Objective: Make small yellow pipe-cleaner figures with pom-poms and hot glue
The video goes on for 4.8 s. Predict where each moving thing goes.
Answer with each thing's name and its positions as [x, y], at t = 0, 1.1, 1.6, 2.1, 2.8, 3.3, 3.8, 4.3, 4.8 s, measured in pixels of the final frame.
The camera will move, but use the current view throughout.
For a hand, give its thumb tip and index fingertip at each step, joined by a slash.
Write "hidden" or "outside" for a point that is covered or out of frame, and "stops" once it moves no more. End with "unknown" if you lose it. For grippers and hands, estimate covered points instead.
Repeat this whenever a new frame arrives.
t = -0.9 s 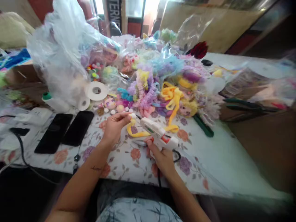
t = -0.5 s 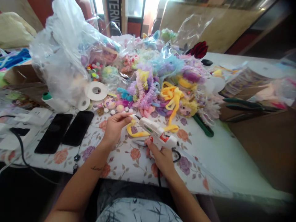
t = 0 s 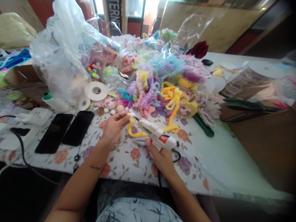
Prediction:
white hot glue gun: [158, 136] [154, 136] [174, 144] [247, 141] [243, 138] stops
yellow pipe cleaner with white ball: [131, 124] [130, 122] [127, 119] [132, 123] [134, 125] [136, 125] stops
left hand: [130, 115]/[128, 113] [128, 114]/[125, 112] [123, 113]/[121, 111] [129, 117]/[127, 114] [133, 117]/[131, 114] [134, 118]/[133, 114] [135, 118]/[134, 114] [134, 119]/[134, 114] [135, 119]/[136, 116]
right hand: [147, 141]/[147, 148] [145, 143]/[143, 140] [161, 150]/[158, 146] [231, 140]/[230, 145] [151, 130]/[149, 127] [137, 126]/[137, 124] stops

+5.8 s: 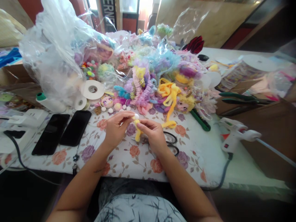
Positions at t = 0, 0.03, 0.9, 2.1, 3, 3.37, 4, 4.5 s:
left hand: [134, 118]/[136, 116] [134, 118]/[136, 116] [136, 120]/[136, 118] [136, 121]/[138, 121] [137, 121]/[136, 120] [136, 121]/[136, 120] [135, 122]/[137, 121] [135, 123]/[138, 123]

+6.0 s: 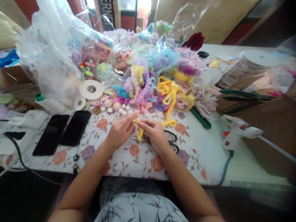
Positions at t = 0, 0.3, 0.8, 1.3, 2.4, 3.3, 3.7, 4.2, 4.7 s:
left hand: [133, 122]/[140, 112] [133, 122]/[141, 112] [134, 123]/[143, 115] [134, 122]/[141, 111] [138, 132]/[140, 112] [132, 132]/[143, 115] [132, 130]/[141, 112] [133, 130]/[140, 109] [141, 128]/[133, 103]
right hand: [138, 122]/[137, 124] [138, 122]/[137, 125] [138, 122]/[138, 127] [138, 121]/[138, 125] [136, 132]/[136, 122] [139, 131]/[137, 124] [138, 129]/[139, 128] [139, 129]/[138, 127] [143, 126]/[145, 127]

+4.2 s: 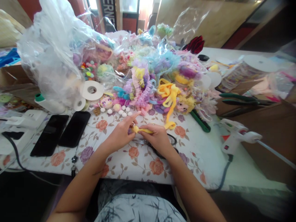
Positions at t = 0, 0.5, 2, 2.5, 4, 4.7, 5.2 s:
yellow pipe cleaner with white ball: [136, 129] [140, 127] [141, 126] [140, 128] [139, 126] [148, 126] [143, 122]
left hand: [132, 132]/[140, 111] [141, 131]/[133, 105] [138, 125]/[137, 123] [138, 128]/[135, 125] [142, 127]/[142, 119] [140, 127]/[140, 125] [139, 123]/[138, 119]
right hand: [139, 131]/[138, 129] [143, 128]/[145, 129] [143, 128]/[145, 129] [142, 130]/[144, 131] [143, 131]/[139, 131] [141, 134]/[135, 133] [145, 124]/[146, 125]

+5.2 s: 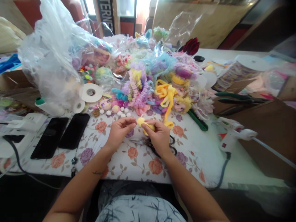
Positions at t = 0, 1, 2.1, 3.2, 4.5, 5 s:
left hand: [137, 124]/[136, 119] [137, 128]/[141, 128] [137, 131]/[144, 132] [140, 130]/[139, 124] stops

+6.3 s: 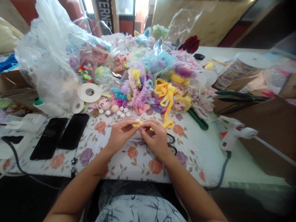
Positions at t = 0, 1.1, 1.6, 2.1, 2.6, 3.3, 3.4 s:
white hot glue gun: [234, 129] [235, 130] [243, 134] [165, 142] [161, 141] stops
right hand: [142, 127]/[141, 128] [218, 136]/[230, 141] [214, 134]/[215, 136] [156, 150]/[152, 149] [151, 147]/[150, 150] stops

